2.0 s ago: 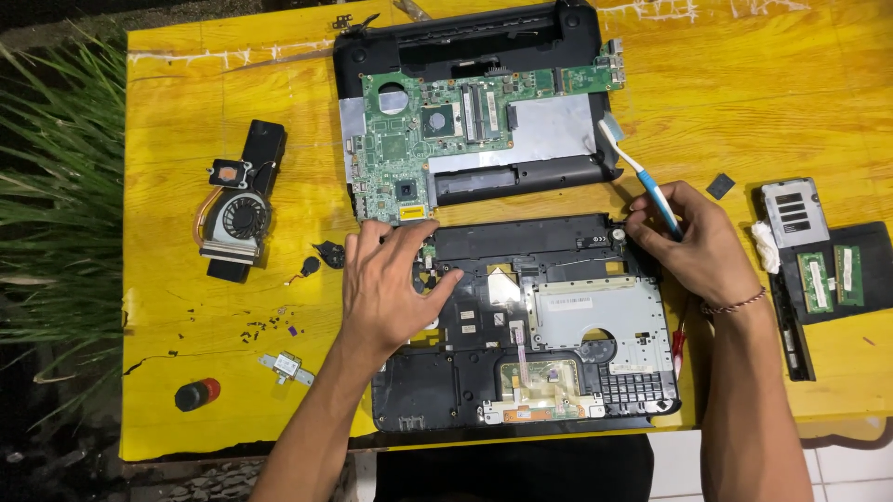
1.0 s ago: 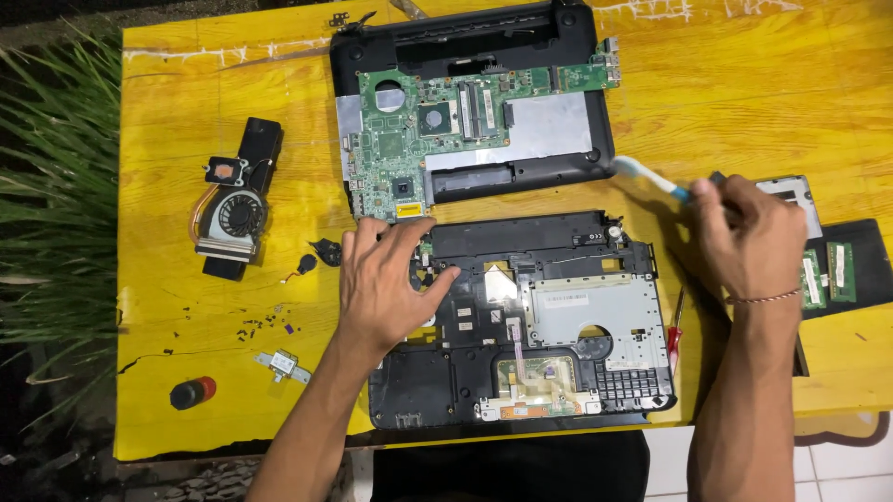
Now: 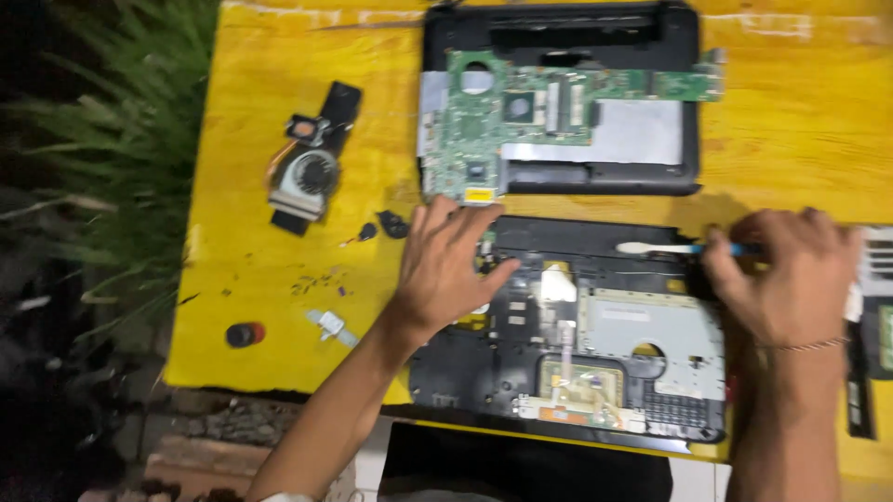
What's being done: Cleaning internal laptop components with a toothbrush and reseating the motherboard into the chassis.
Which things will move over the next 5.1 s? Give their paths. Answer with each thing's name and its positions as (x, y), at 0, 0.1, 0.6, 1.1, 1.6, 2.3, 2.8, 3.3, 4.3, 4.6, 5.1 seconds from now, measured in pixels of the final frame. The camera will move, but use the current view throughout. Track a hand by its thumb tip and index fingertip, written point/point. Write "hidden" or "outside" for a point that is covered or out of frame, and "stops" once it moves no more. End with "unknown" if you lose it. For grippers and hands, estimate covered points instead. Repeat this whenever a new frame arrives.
blue and white toothbrush: (695, 250) (684, 248) (570, 242) (563, 243) (554, 243) (576, 225) (532, 210) (512, 202) (526, 189) (593, 227) (553, 250)
left hand: (518, 263)/(500, 206) (517, 265)/(499, 206) (514, 266)/(498, 203) (515, 268)/(499, 202) (514, 267)/(499, 206) (516, 270)/(495, 196) (511, 267)/(494, 202) (497, 260)/(494, 207) (502, 267)/(498, 222) (506, 275)/(481, 254) (499, 276)/(493, 221)
right hand: (710, 233)/(738, 242) (699, 230)/(739, 240) (581, 246)/(605, 240) (577, 248)/(593, 235) (570, 247)/(585, 235) (581, 247)/(608, 247) (519, 244)/(533, 264) (503, 243)/(504, 229) (519, 233)/(527, 229) (614, 226)/(629, 260) (562, 249)/(586, 249)

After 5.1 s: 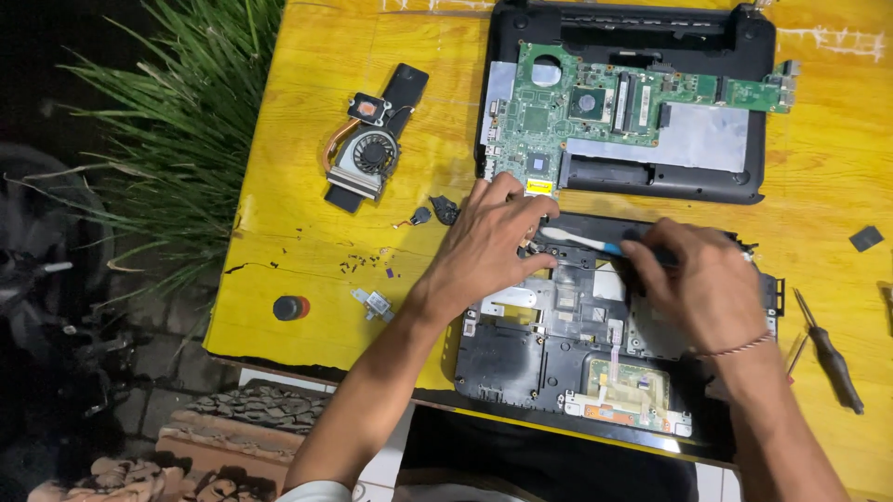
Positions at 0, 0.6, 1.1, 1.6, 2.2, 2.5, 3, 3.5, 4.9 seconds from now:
blue and white toothbrush: (611, 248) (608, 242) (590, 237) (608, 238) (592, 239) (595, 240) (609, 242) (603, 241) (596, 239)
right hand: (622, 248)/(644, 250) (620, 241)/(646, 243) (603, 235)/(625, 233) (620, 236)/(647, 239) (603, 236)/(627, 236) (608, 239)/(632, 241) (621, 240)/(645, 247) (615, 238)/(641, 242) (607, 234)/(633, 241)

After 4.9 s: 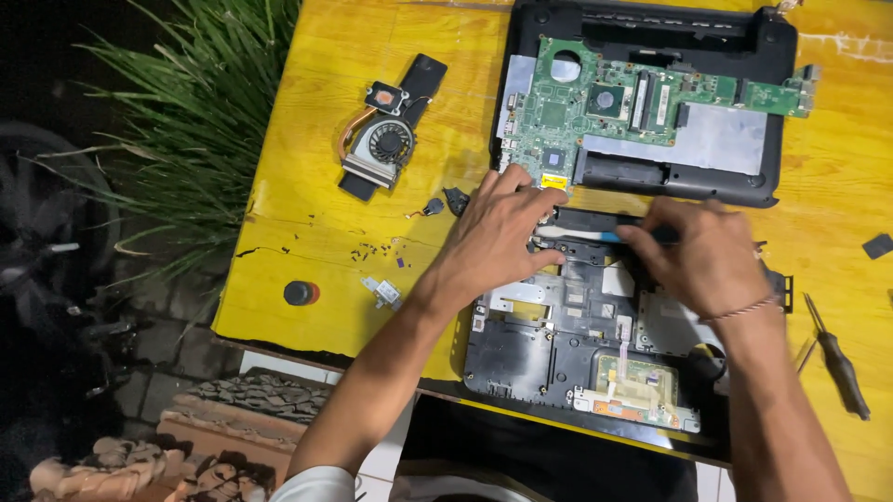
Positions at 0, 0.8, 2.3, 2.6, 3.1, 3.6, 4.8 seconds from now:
blue and white toothbrush: (608, 236) (606, 238) (622, 239) (613, 239) (621, 239) (618, 233) (715, 267)
left hand: (562, 264)/(563, 197) (561, 264)/(562, 199) (561, 263)/(562, 200) (562, 264)/(561, 200) (560, 264)/(562, 199) (561, 264)/(562, 199) (555, 237)/(563, 207)
right hand: (620, 231)/(646, 239) (618, 236)/(642, 239) (635, 234)/(656, 243) (625, 236)/(646, 248) (634, 232)/(652, 237) (630, 230)/(652, 233) (737, 275)/(736, 304)

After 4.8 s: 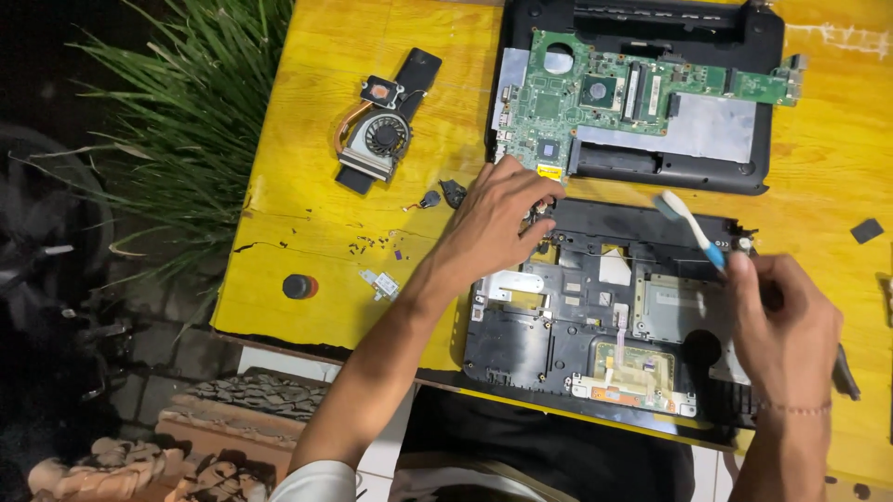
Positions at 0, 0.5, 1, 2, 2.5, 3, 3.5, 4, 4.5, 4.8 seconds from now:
blue and white toothbrush: (712, 252) (794, 346) (800, 358) stops
left hand: (554, 225)/(562, 195) (557, 221)/(562, 197) (543, 212)/(554, 187) (548, 220)/(556, 192) (548, 213)/(553, 193) (551, 222)/(553, 191) (555, 218)/(558, 186) (559, 226)/(554, 175) (560, 227)/(555, 185) (557, 223)/(555, 182)
right hand: (734, 259)/(733, 288) (821, 360)/(810, 370) (828, 368)/(812, 379) stops

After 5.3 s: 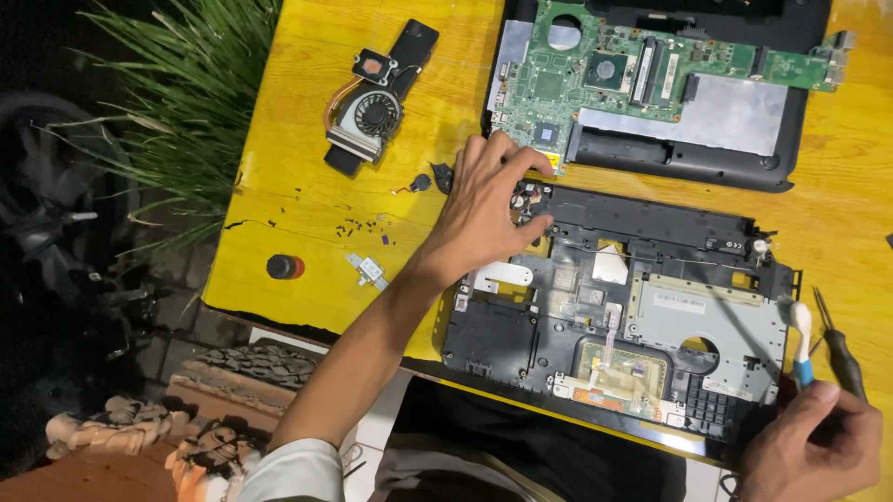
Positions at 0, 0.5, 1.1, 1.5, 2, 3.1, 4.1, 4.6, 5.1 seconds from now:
blue and white toothbrush: (804, 370) (806, 370) (806, 370) (756, 329) (615, 289) (647, 297) (721, 332) (708, 363) (790, 363)
left hand: (549, 219)/(546, 176) (545, 214)/(544, 178) (545, 220)/(544, 179) (529, 207)/(532, 183) (547, 221)/(538, 175) stops
right hand: (833, 385)/(814, 399) (834, 386)/(818, 401) (836, 386)/(817, 403) (767, 371)/(780, 346) (633, 343)/(633, 299) (650, 352)/(659, 309) (720, 377)/(737, 346) (704, 417)/(723, 385) (778, 406)/(801, 383)

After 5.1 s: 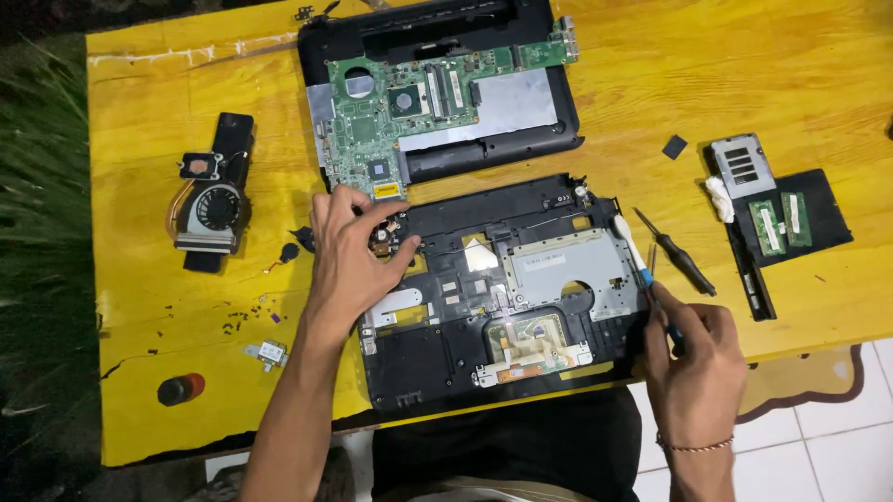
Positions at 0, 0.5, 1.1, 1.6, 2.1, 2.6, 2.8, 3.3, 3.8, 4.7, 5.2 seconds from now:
blue and white toothbrush: (646, 276) (642, 261) (638, 247) (565, 330) (639, 315) (689, 312) (694, 300) (706, 259) (695, 260) (698, 260) (707, 262)
green laptop motherboard: (410, 105) (410, 105) (410, 105) (410, 105) (410, 105) (410, 105) (410, 105) (410, 105) (413, 106) (427, 117) (448, 231)
left hand: (417, 238)/(406, 203) (420, 240)/(406, 203) (420, 239)/(407, 203) (420, 239)/(406, 202) (422, 238)/(409, 203) (408, 218)/(389, 204) (376, 201)/(336, 176) (334, 189)/(307, 175) (345, 191)/(334, 179) (360, 195)/(337, 179) (382, 338)/(373, 309)
right hand: (653, 314)/(660, 288) (649, 299)/(652, 269) (648, 282)/(650, 253) (583, 378)/(582, 345) (651, 356)/(651, 328) (687, 337)/(695, 341) (692, 325)/(704, 329) (704, 285)/(704, 285) (696, 284)/(698, 291) (701, 286)/(701, 290) (706, 289)/(705, 290)

